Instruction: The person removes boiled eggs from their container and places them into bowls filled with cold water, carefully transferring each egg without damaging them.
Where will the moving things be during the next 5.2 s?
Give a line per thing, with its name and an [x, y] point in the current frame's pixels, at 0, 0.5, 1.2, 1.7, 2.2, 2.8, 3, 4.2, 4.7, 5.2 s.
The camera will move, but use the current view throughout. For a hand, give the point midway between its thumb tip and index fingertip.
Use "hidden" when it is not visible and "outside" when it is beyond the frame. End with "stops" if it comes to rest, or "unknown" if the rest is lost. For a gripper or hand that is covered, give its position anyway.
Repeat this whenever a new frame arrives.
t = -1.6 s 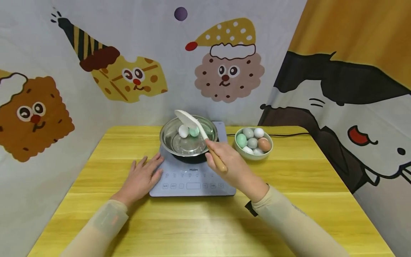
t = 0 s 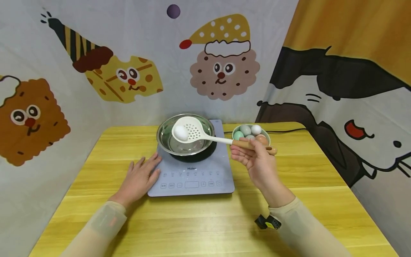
white slotted spoon with wooden handle: [220, 140] [270, 148] [274, 160] [270, 162] [271, 163] [254, 129] [225, 124] [207, 141] [212, 140] [260, 127]
white egg: [181, 133] [233, 132] [246, 141] [248, 140] [253, 145] stops
mint green egg: [191, 129] [191, 129] [191, 129] [191, 129] [191, 129] [191, 129] [191, 129] [172, 144] [172, 134] [216, 116]
right hand: [247, 138] [301, 150] [309, 163] [309, 167] [310, 169] [276, 140] [236, 138] [221, 142] [233, 134] [285, 124]

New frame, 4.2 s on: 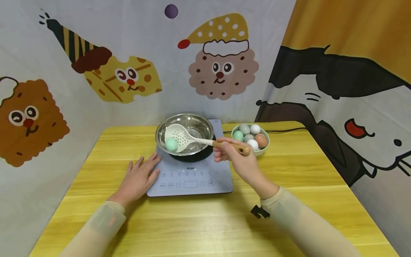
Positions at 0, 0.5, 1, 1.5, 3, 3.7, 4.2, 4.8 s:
white slotted spoon with wooden handle: [205, 141] [211, 140] [258, 126] [298, 137] [298, 133] [292, 136] [317, 149] [303, 163]
mint green egg: [171, 144] [171, 134] [215, 115] [258, 123] [246, 129] stops
right hand: [220, 142] [232, 134] [284, 123] [324, 136] [317, 139] [320, 139] [343, 154] [331, 171]

